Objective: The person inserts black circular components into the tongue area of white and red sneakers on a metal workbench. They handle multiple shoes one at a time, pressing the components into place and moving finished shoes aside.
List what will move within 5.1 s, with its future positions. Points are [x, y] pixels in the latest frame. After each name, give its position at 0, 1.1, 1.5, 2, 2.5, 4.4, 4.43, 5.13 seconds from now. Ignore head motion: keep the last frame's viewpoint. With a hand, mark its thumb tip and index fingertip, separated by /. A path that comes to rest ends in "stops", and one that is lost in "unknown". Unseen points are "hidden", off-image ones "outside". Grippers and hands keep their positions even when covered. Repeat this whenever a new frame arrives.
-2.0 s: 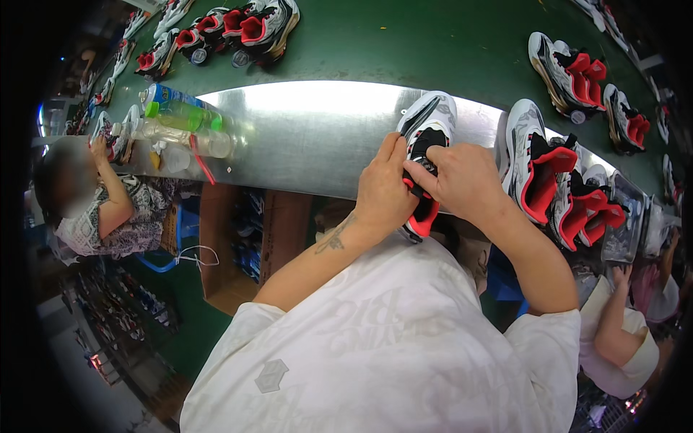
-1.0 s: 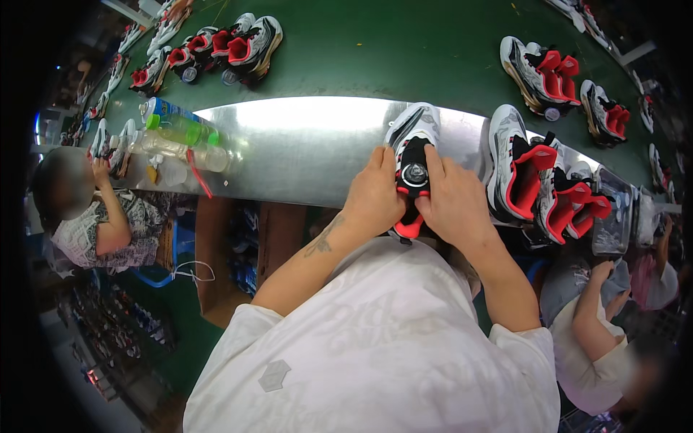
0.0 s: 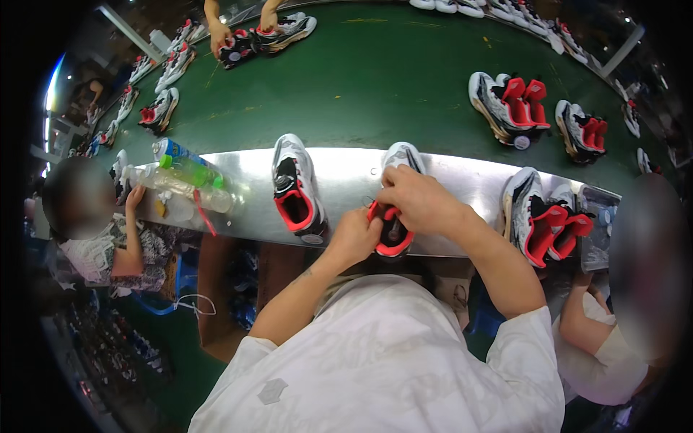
white and red sneaker: [398, 198] [399, 207] [401, 206] [400, 210] [405, 209] [413, 208] stops
left hand: [380, 221]/[381, 218] [389, 214]/[381, 173] [390, 219]/[387, 204] [396, 218]/[392, 201] [396, 224]/[392, 213] [402, 233]/[399, 194] [402, 233]/[399, 195] [398, 230]/[396, 206]
right hand: [398, 211]/[387, 202] [435, 228]/[427, 205] [393, 212]/[415, 209] [401, 214]/[415, 205] [402, 216]/[416, 206] [395, 218]/[427, 222] [392, 216]/[428, 225] [409, 264]/[420, 226]

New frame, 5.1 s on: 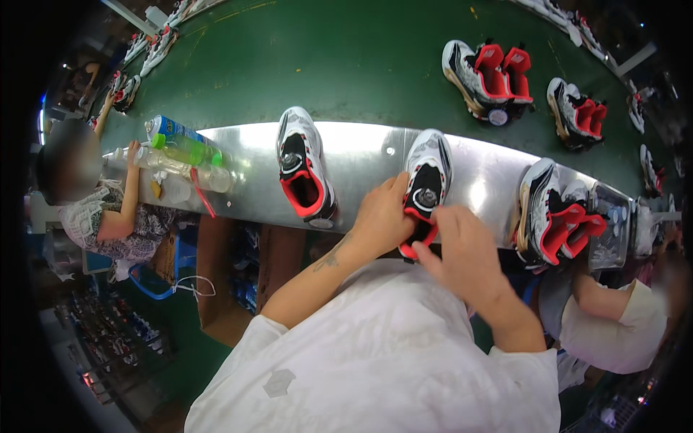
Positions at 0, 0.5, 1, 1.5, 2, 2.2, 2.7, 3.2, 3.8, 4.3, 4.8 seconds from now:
white and red sneaker: [303, 166] [312, 160] [328, 34] [305, 48] stops
white and red sneaker: [427, 189] [358, 147] [361, 23] [352, 45] stops
white and red sneaker: [475, 80] [475, 80] [475, 80] [473, 80] [434, 173] [435, 176] [435, 191] [439, 204] [419, 206] [421, 201] [422, 201]
white and red sneaker: [514, 78] [514, 78] [514, 78] [509, 73] [484, 171] [513, 180] [522, 187] stops
left hand: [408, 212]/[407, 186] [288, 155]/[287, 151] [320, 151]/[315, 146] [324, 150]/[319, 144] [437, 194]/[406, 169] [427, 201]/[413, 184] [417, 205]/[416, 189] [438, 226]/[461, 213] [414, 218]/[389, 166] [405, 209]/[396, 174] [402, 213]/[406, 181]
right hand: [419, 250]/[434, 210] [361, 215]/[333, 183] [367, 76]/[364, 51] [496, 125]/[496, 103] [477, 247]/[463, 199] [504, 246]/[500, 200] [433, 216]/[421, 212] [432, 234]/[456, 201] [469, 234]/[455, 210] [415, 215]/[437, 206] [421, 222]/[431, 204]

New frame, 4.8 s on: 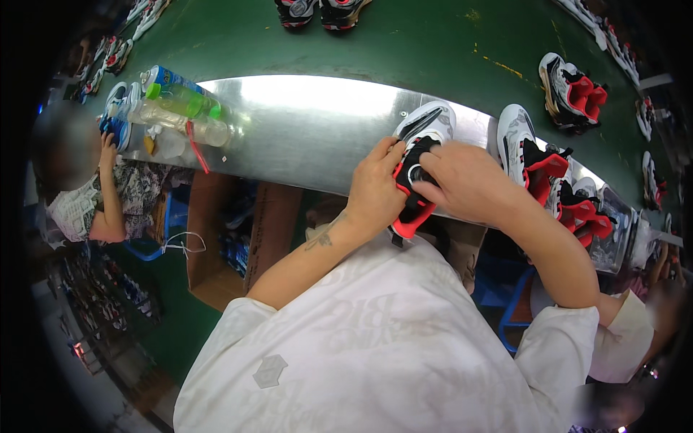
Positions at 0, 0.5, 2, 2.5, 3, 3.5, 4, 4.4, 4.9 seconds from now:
white and red sneaker: [421, 166] [422, 167] [423, 169] [425, 170] [425, 168] [425, 172] [421, 169] [316, 118] [319, 121]
white and red sneaker: [526, 157] [526, 157] [526, 157] [526, 157] [526, 157] [526, 157] [526, 157] [524, 170] [449, 154]
left hand: [399, 178]/[405, 144] [399, 179]/[407, 145] [408, 184]/[410, 149] [408, 189]/[412, 151] [412, 191]/[411, 154] [405, 188]/[411, 152] [393, 191]/[401, 161] [295, 124]/[291, 94] [421, 181]/[419, 175]
right hand: [417, 188]/[430, 170] [411, 182]/[428, 165] [420, 186]/[437, 176] [406, 174]/[435, 191] [408, 175]/[435, 183] [420, 202]/[441, 176] [427, 204]/[438, 183] [536, 167]/[538, 148] [445, 177]/[435, 162]

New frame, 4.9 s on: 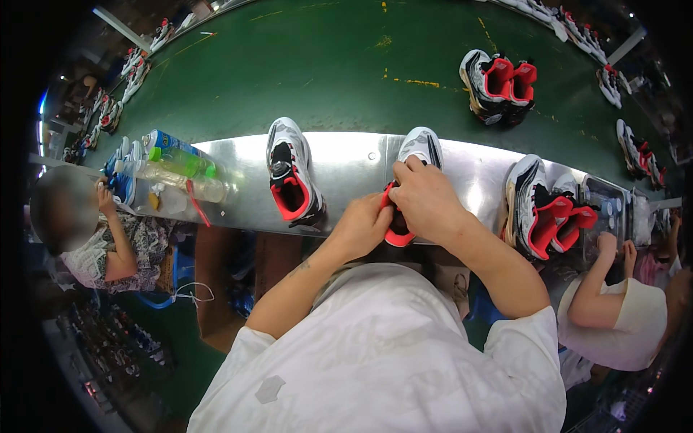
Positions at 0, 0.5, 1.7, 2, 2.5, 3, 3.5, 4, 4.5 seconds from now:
white and red sneaker: [412, 184] [406, 193] [407, 201] [405, 200] [408, 201] stops
left hand: [389, 213]/[388, 208] [405, 205]/[425, 196] [395, 210]/[390, 193] [395, 213]/[388, 202] [401, 217]/[389, 188] [398, 220]/[398, 187] [400, 219]/[400, 185] [404, 224]/[396, 186] [399, 220]/[393, 182]
right hand: [412, 206]/[400, 193] [411, 221]/[431, 183] [411, 215]/[424, 205] [408, 213]/[420, 201] [406, 217]/[415, 198] [407, 217]/[419, 202] [399, 217]/[421, 209] [403, 217]/[423, 204] [421, 214]/[417, 197]

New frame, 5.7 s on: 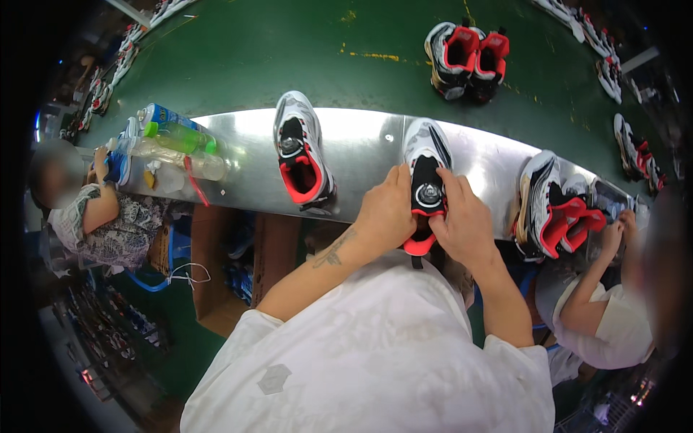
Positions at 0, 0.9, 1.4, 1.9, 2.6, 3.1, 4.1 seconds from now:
white and red sneaker: [302, 152] [279, 132] [280, 42] stops
white and red sneaker: [427, 184] [342, 107] [351, 13] stops
white and red sneaker: [450, 60] [450, 60] [440, 62] [440, 131] [443, 178] [415, 174] [400, 194]
white and red sneaker: [488, 64] [488, 64] [470, 49] [482, 121] [502, 179] stops
left hand: [407, 211]/[404, 175] [275, 158]/[283, 151] [290, 164]/[285, 154] [292, 153]/[286, 146] [452, 216]/[425, 187] [374, 165]/[383, 140] [398, 211]/[380, 179]
right hand: [432, 216]/[440, 171] [332, 182]/[331, 155] [429, 74]/[436, 49] [456, 170]/[446, 137] [469, 203]/[447, 175] [430, 202]/[413, 148] [421, 197]/[404, 181]

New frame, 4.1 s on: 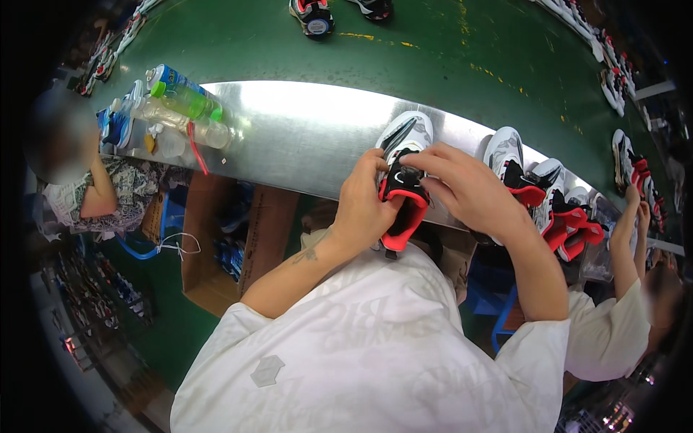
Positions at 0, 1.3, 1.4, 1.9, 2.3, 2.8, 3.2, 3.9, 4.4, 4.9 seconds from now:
white and red sneaker: [404, 179] [408, 180] [409, 182] [410, 184] [410, 184] [410, 182] [409, 182] [419, 186] [379, 15] [376, 19]
white and red sneaker: [510, 175] [510, 175] [510, 175] [510, 175] [510, 175] [510, 175] [510, 175] [510, 175] [507, 187] [431, 160]
left hand: [400, 195]/[387, 161] [401, 193]/[396, 159] [396, 201]/[394, 158] [399, 201]/[397, 158] [398, 200]/[398, 159] [395, 200]/[394, 157] [395, 200]/[394, 157] [391, 210]/[398, 173] [374, 31]/[371, 25] [418, 182]/[407, 173]
right hand: [427, 183]/[412, 165] [400, 183]/[422, 176] [402, 192]/[423, 184] [404, 192]/[426, 186] [406, 199]/[427, 192] [398, 189]/[426, 194] [395, 192]/[424, 198] [412, 221]/[427, 175] [525, 199]/[519, 172] [436, 169]/[427, 150]

